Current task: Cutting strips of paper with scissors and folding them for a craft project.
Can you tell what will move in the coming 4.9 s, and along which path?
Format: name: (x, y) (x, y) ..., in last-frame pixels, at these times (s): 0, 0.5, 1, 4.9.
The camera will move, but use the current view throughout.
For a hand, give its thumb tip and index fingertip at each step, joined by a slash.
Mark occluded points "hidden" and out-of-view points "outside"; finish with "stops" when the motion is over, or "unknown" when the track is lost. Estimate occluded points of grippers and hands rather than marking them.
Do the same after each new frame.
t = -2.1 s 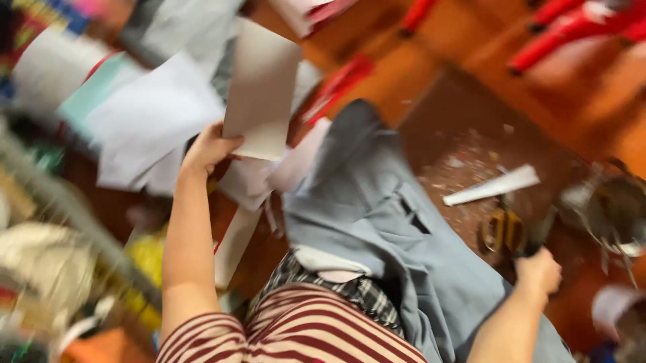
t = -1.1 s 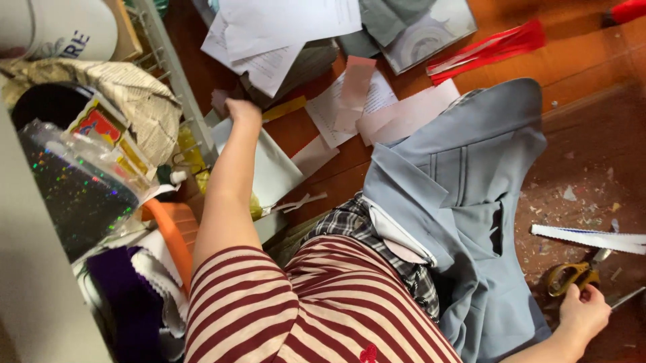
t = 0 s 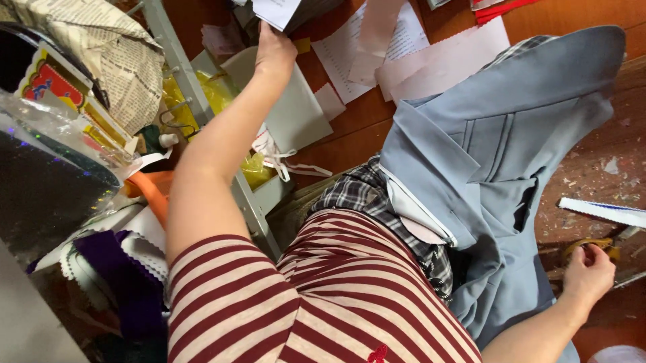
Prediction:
black-handled scissors: (626, 281) (609, 291) (609, 291) hidden
white zigzag-edged paper strip: (604, 211) (604, 211) (632, 224) hidden
pink paper strip: (376, 35) (376, 35) (369, 17) hidden
small printed paper sheet: (348, 58) (348, 58) (385, 53) hidden
left hand: (279, 57)/(285, 43) (359, 68)/(364, 54) (368, 37)/(355, 4) outside
right hand: (581, 247)/(589, 244) (597, 211)/(631, 211) (584, 223)/(624, 228) unknown

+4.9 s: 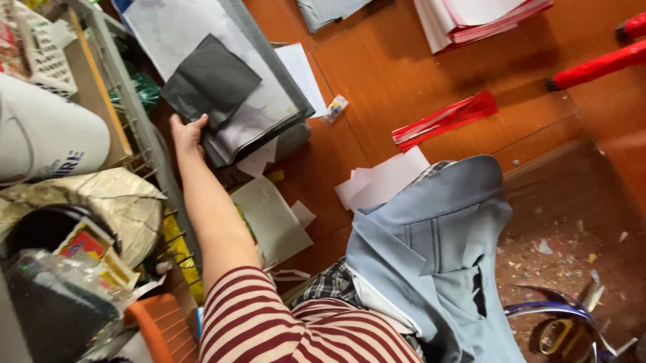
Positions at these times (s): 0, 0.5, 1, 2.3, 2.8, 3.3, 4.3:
folded pink and red paper stack: (479, 20) (479, 20) (479, 20) (479, 20) (479, 20) (479, 20) outside
small clear plastic packet: (335, 108) hidden hidden (385, 221) hidden hidden (326, 173)
left hand: (209, 113)/(184, 108) (342, 111)/(344, 113) (385, 156)/(390, 158) (399, 224)/(399, 227) (331, 187)/(332, 194) (338, 176)/(342, 181) (450, 18)/(411, 39)

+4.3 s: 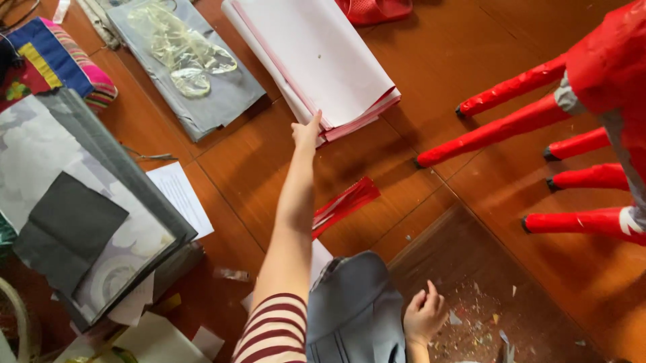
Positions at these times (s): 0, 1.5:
folded pink and red paper stack: (315, 61) (293, 61)
left hand: (320, 111)/(296, 127) (274, 121)/(252, 122)

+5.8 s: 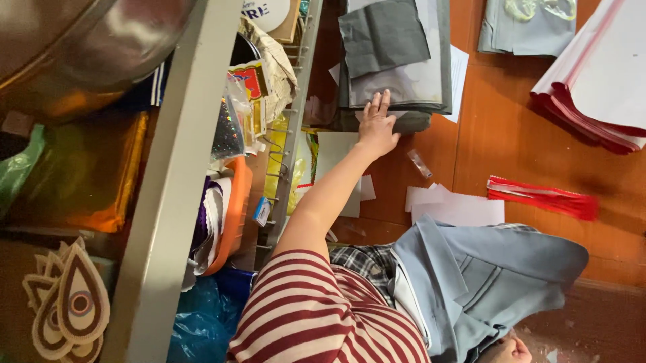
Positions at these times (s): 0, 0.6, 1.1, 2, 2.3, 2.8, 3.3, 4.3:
left hand: (399, 135)/(389, 131) (455, 159)/(452, 146) outside outside outside outside outside outside
right hand: (510, 335)/(515, 337) outside outside outside outside outside outside outside

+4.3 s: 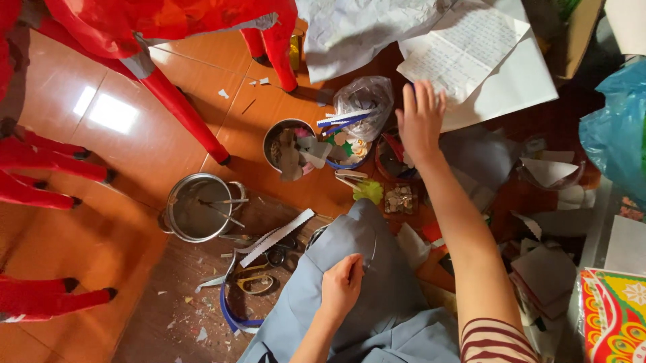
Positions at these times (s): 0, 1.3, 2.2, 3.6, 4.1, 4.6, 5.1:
handwritten notebook page: (464, 48) (379, 144) (386, 146) stops
large folded white paper stack: (510, 81) (510, 81) (471, 55) hidden hidden outside outside
left hand: (357, 262)/(361, 262) (355, 262)/(357, 261) (356, 259)/(358, 257) (357, 353)/(363, 323) outside outside outside
right hand: (397, 109)/(406, 84) (409, 165)/(412, 157) (486, 92)/(480, 100) unknown

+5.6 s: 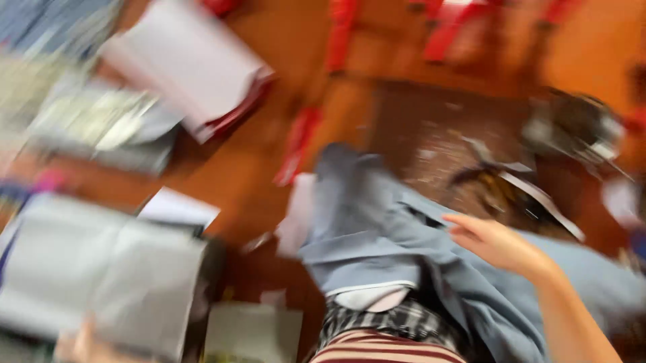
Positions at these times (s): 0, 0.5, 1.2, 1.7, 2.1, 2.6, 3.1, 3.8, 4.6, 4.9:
right hand: (458, 238)/(445, 219) (544, 245)/(539, 225) outside outside outside outside outside outside outside outside

